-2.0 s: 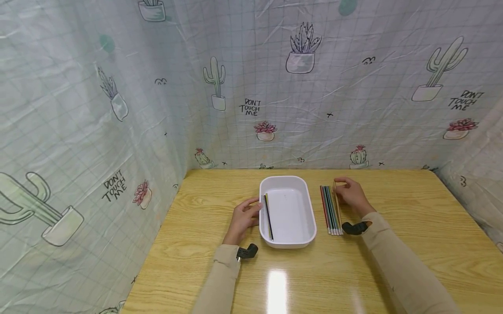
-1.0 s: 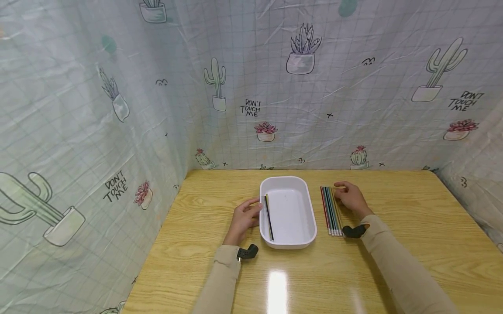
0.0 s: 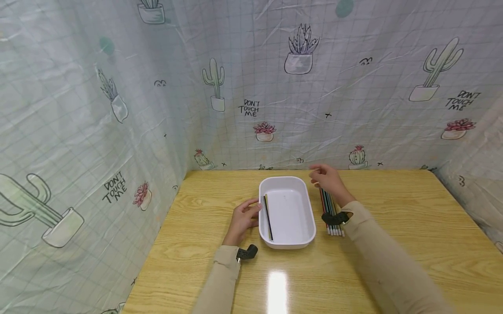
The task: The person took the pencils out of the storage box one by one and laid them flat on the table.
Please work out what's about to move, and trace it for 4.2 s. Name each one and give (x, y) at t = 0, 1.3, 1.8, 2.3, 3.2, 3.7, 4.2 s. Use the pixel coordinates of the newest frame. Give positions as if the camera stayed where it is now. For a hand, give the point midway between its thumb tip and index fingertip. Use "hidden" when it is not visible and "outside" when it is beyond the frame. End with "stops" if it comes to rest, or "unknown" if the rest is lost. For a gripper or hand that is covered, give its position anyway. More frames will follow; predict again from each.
right hand: (308, 170) (268, 187) (266, 194) stops

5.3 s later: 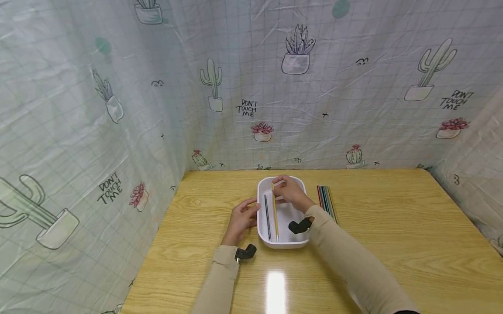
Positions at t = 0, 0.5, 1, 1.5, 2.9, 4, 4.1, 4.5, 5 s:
yellow pencil: (275, 212) (283, 204) (294, 196) (307, 198) (337, 207) stops
right hand: (272, 188) (280, 177) (291, 169) (304, 170) (334, 182) (333, 185) (333, 185) (333, 186) (327, 179)

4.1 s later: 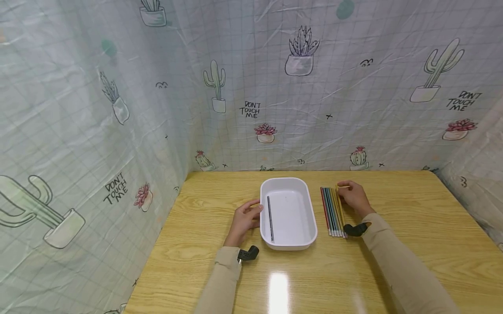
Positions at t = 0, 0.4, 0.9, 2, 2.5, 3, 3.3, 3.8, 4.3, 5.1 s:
right hand: (337, 187) (337, 188) (331, 181) (283, 174) (273, 184) (269, 190) (268, 195) (268, 198) stops

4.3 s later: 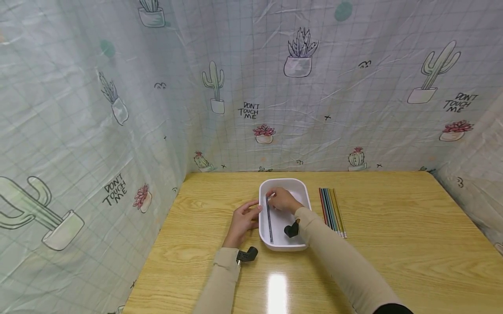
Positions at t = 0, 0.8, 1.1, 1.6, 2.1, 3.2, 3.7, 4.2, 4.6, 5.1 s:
black pencil: (270, 220) (270, 220) (269, 219) (270, 219) (270, 218) (289, 200) (306, 195) (321, 195) (332, 199) (340, 204)
right hand: (267, 201) (266, 200) (265, 199) (266, 198) (267, 196) (288, 175) (305, 171) (322, 171) (332, 175) (338, 179)

